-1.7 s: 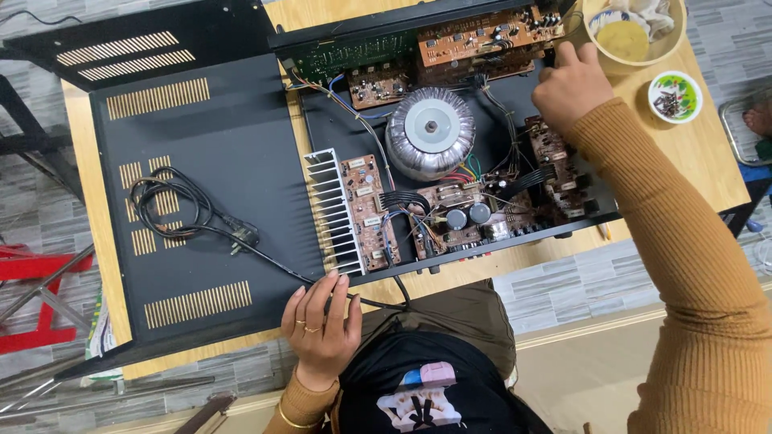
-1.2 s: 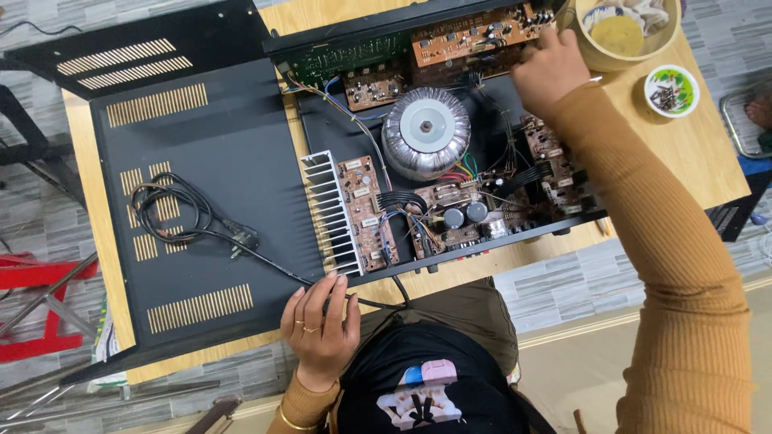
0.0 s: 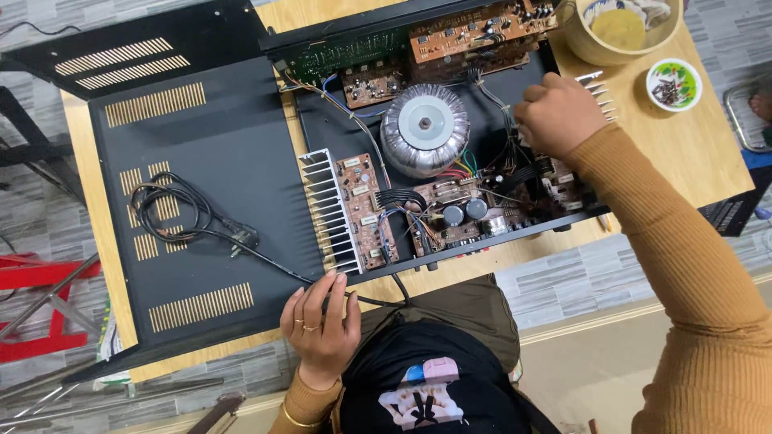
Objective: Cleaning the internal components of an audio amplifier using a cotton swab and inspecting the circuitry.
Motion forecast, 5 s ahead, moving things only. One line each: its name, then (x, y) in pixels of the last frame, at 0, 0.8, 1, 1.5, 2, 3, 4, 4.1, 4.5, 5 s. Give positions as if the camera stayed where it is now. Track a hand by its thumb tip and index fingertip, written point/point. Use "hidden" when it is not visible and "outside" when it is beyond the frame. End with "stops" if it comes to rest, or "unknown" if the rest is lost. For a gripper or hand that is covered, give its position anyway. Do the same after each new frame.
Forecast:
small white cotton wad: (522, 135) (545, 121) (532, 135) hidden hidden hidden hidden hidden hidden hidden
right hand: (523, 124)/(527, 119) (556, 119)/(547, 111) (550, 127)/(544, 126) (558, 120)/(567, 122) (550, 101)/(551, 93) (560, 109)/(567, 108) (550, 122)/(569, 126) (558, 123)/(573, 121) (570, 108)/(572, 94) (548, 129)/(565, 127)

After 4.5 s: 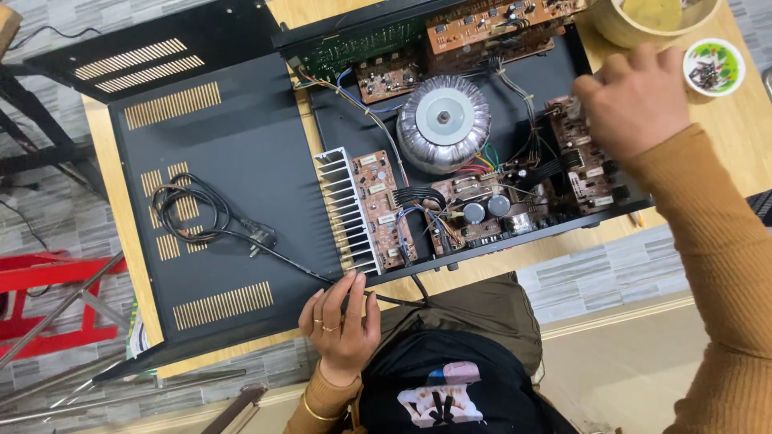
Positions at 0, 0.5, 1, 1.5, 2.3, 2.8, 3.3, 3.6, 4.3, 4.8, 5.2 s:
left hand: (368, 290)/(361, 274) (369, 292)/(362, 276) (367, 292)/(360, 276) (368, 293)/(361, 276) (367, 294)/(361, 277) (367, 294)/(361, 277) (367, 295)/(360, 278) (367, 295)/(362, 278) (370, 294)/(362, 276) (370, 296)/(361, 278) (382, 297)/(373, 276)
right hand: (591, 98)/(593, 83) (568, 120)/(586, 118) (576, 128)/(589, 121) (583, 124)/(590, 124) (564, 135)/(555, 133) (600, 152)/(593, 153) (595, 148)/(579, 141) (599, 156)/(588, 155) (609, 142)/(603, 148) (603, 160)/(611, 169) (604, 156)/(601, 152)

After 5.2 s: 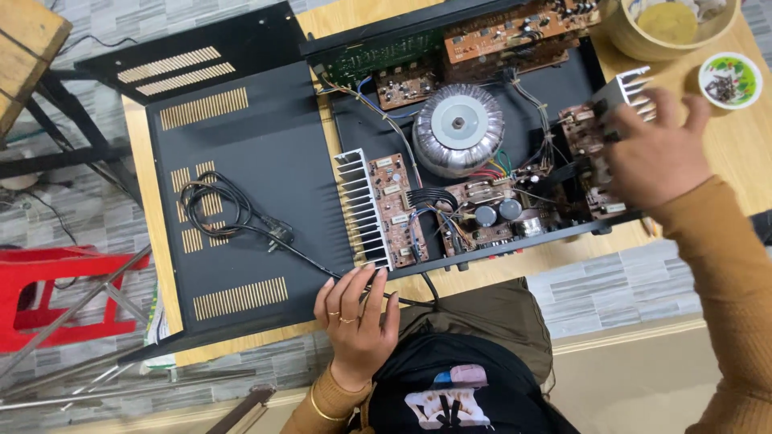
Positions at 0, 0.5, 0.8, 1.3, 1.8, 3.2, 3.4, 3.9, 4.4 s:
small white cotton wad: hidden (597, 155) (588, 177) (508, 265) (415, 314) hidden hidden (393, 278) (394, 272)
white and orange toothbrush: hidden hidden hidden hidden hidden (617, 159) (577, 150) (562, 153) (741, 136)
left hand: (393, 291)/(385, 270) (463, 290)/(478, 267) (535, 204)/(537, 181) (495, 275)/(496, 260) (401, 329)/(419, 320) (412, 291)/(418, 274) (410, 277)/(413, 260) (394, 294)/(405, 256) (381, 287)/(389, 267)
right hand: (620, 163)/(617, 160) (610, 159)/(608, 148) (603, 175)/(594, 164) (616, 264)/(618, 247) (692, 219)/(710, 201) (655, 175)/(643, 152) (605, 166)/(601, 140) (579, 175)/(573, 150) (741, 193)/(745, 165)

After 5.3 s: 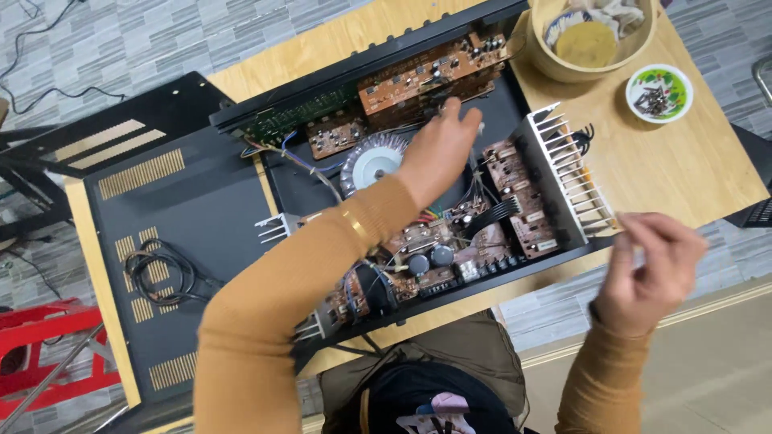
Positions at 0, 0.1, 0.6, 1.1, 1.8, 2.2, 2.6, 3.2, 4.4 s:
left hand: (450, 139)/(462, 124) (461, 130)/(462, 122) (459, 139)/(461, 137) (488, 146)/(492, 135) (471, 93)/(450, 109) (460, 91)/(468, 112) (461, 87)/(457, 108) (461, 94)/(467, 106) (473, 93)/(468, 112)
right hand: (625, 223)/(619, 218) (599, 219)/(591, 215) (574, 217)/(568, 206) (497, 148)/(493, 134) (477, 132)/(476, 122) (457, 139)/(461, 128) (455, 143)/(469, 144) (452, 141)/(462, 142) (459, 137)/(469, 127)

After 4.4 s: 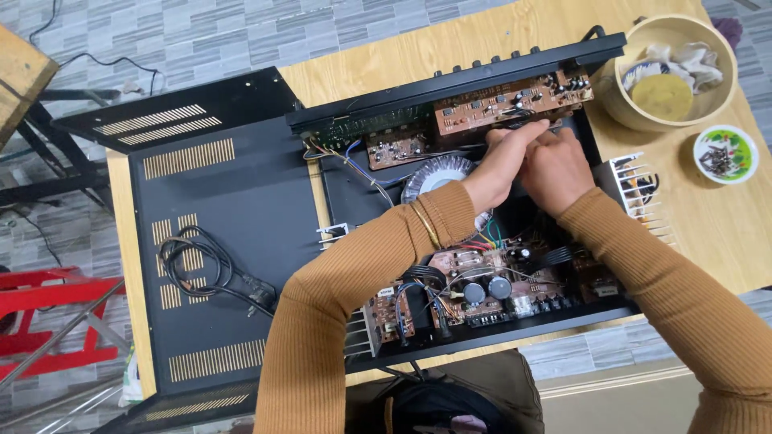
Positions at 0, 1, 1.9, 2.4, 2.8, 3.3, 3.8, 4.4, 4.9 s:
left hand: (550, 124)/(532, 140) (537, 123)/(518, 137) (538, 121)/(517, 135) (545, 133)/(524, 143) stops
right hand: (518, 163)/(529, 155) (530, 176)/(539, 167) (536, 184)/(545, 174) (538, 182)/(545, 175) (546, 186)/(548, 178) (538, 186)/(540, 183) (548, 187)/(553, 180) (565, 169)/(566, 163) (553, 182)/(568, 180)

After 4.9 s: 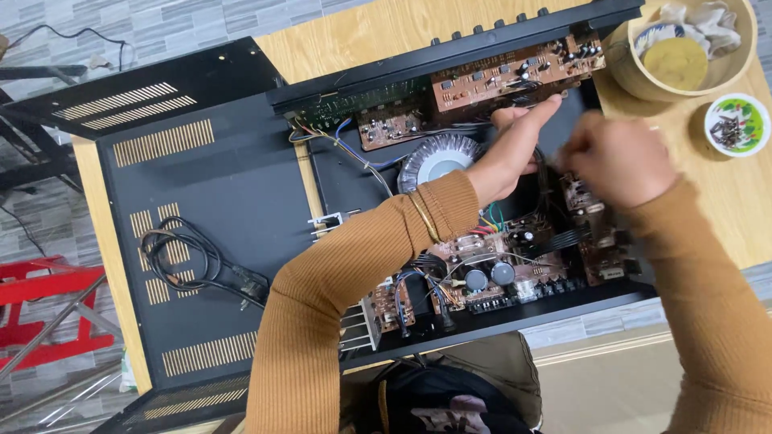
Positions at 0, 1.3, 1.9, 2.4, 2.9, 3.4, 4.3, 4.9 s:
small white cotton wad: hidden (556, 104) (520, 99) (525, 76) (528, 68) (527, 63) (508, 88) (498, 102)
left hand: (549, 100)/(534, 121) (385, 338)/(386, 303) (312, 415)/(313, 401) (336, 324)/(344, 301) (494, 99)/(498, 87) (499, 88)/(501, 87) (494, 96)/(501, 94) (351, 366)/(356, 341)
right hand: (562, 158)/(578, 156) (566, 107)/(576, 91) (538, 94)/(539, 101) (549, 77)/(537, 63) (535, 73)/(536, 75) (532, 76)/(534, 75) (525, 81)/(528, 80) (501, 92)/(504, 95)

